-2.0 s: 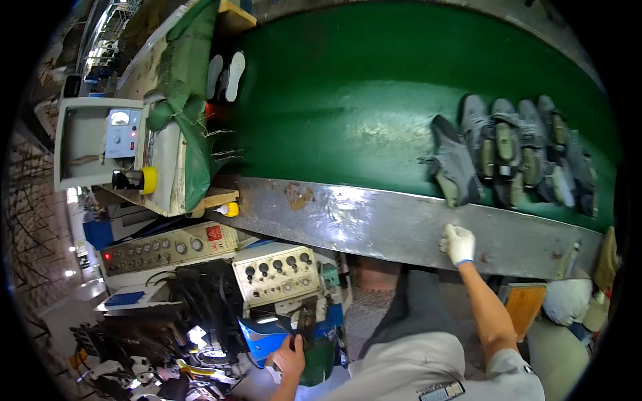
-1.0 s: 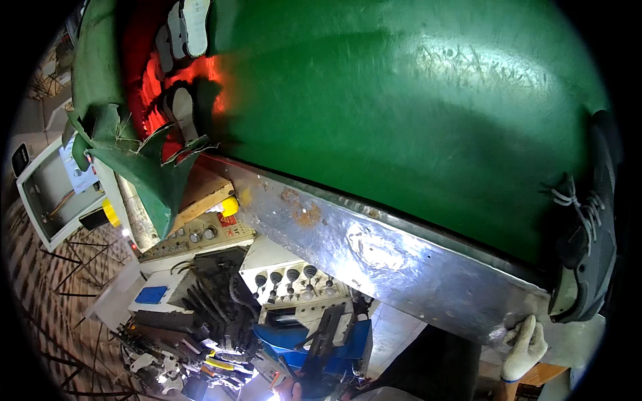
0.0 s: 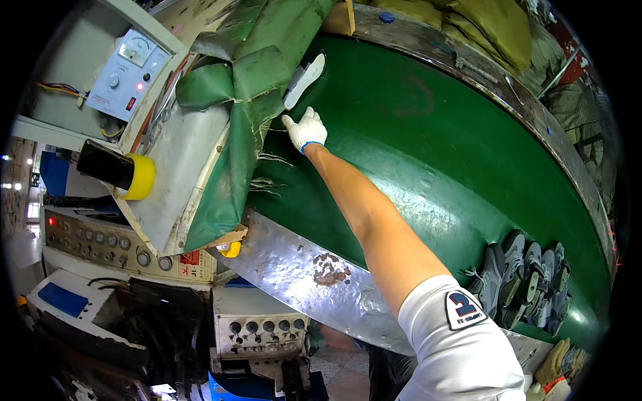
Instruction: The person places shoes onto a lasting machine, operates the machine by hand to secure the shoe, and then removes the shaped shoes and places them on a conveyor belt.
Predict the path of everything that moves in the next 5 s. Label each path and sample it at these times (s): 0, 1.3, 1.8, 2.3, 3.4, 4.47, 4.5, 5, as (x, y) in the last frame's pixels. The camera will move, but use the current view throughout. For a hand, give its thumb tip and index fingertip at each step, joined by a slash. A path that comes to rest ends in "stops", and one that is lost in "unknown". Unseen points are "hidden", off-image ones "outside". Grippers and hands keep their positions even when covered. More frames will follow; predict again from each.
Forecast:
left hand: outside outside outside outside (340, 348)/(326, 336) (359, 386)/(346, 374) (342, 386)/(329, 374) outside/(306, 399)
right hand: (284, 118)/(311, 109) (363, 314)/(360, 308) (363, 318)/(358, 309) (364, 316)/(360, 309) (477, 336)/(534, 272) unknown

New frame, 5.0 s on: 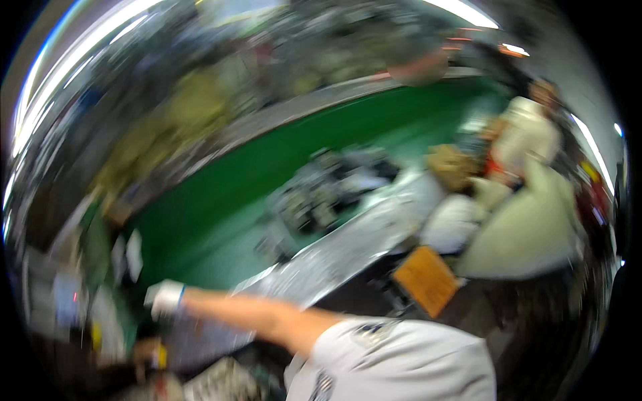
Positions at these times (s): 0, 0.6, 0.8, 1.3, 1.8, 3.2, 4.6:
left hand: (246, 376)/(241, 380) (336, 304)/(327, 299) (347, 308)/(337, 302) (397, 332)/(391, 326) (431, 361)/(426, 356) (253, 393)/(256, 391) outside
right hand: (159, 315)/(154, 311) (178, 298)/(171, 298) (175, 301)/(164, 297) (181, 310)/(184, 308) (288, 309)/(290, 308) (235, 308)/(240, 308) (173, 261)/(175, 270)

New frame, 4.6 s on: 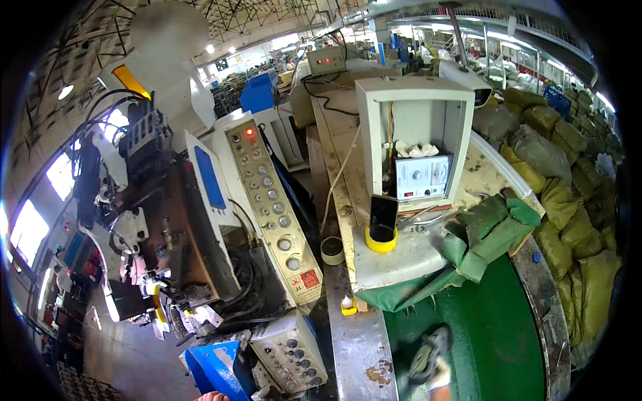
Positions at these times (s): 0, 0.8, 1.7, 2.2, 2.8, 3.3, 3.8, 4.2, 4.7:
gray sneaker upper on a green last: (428, 356) (221, 378) (196, 343) (201, 343) (207, 343) (206, 344) (188, 341) stops
left hand: (225, 400)/(222, 399) (197, 355)/(201, 357) (184, 342)/(195, 339) (193, 347)/(207, 343) (197, 346)/(210, 343) (193, 345)/(211, 349) (204, 366)/(184, 349) stops
right hand: (438, 356)/(428, 351) (222, 371)/(230, 360) (200, 336)/(206, 327) (202, 338)/(205, 331) (210, 339)/(210, 339) (207, 338)/(207, 339) (232, 396)/(241, 379) (231, 393)/(236, 379) (256, 397)/(267, 381)

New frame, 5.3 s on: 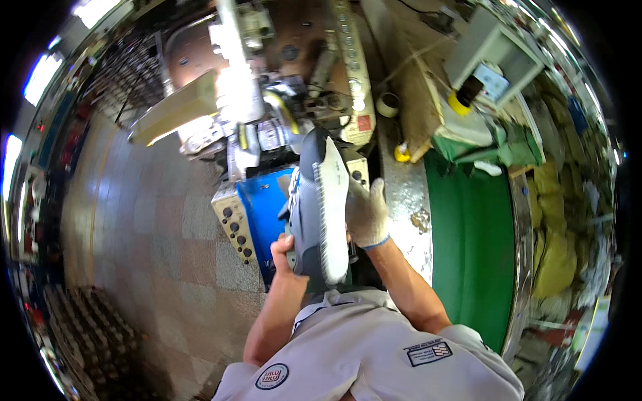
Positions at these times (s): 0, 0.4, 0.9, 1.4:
gray sneaker upper on a green last: (319, 206) (367, 227) (414, 239) (449, 299)
left hand: (289, 232)/(321, 211) (334, 234)/(341, 230) (404, 211)/(402, 211) (311, 230)/(300, 222)
right hand: (376, 178)/(335, 171) (407, 207)/(387, 184) (437, 221)/(430, 205) (446, 291)/(450, 291)

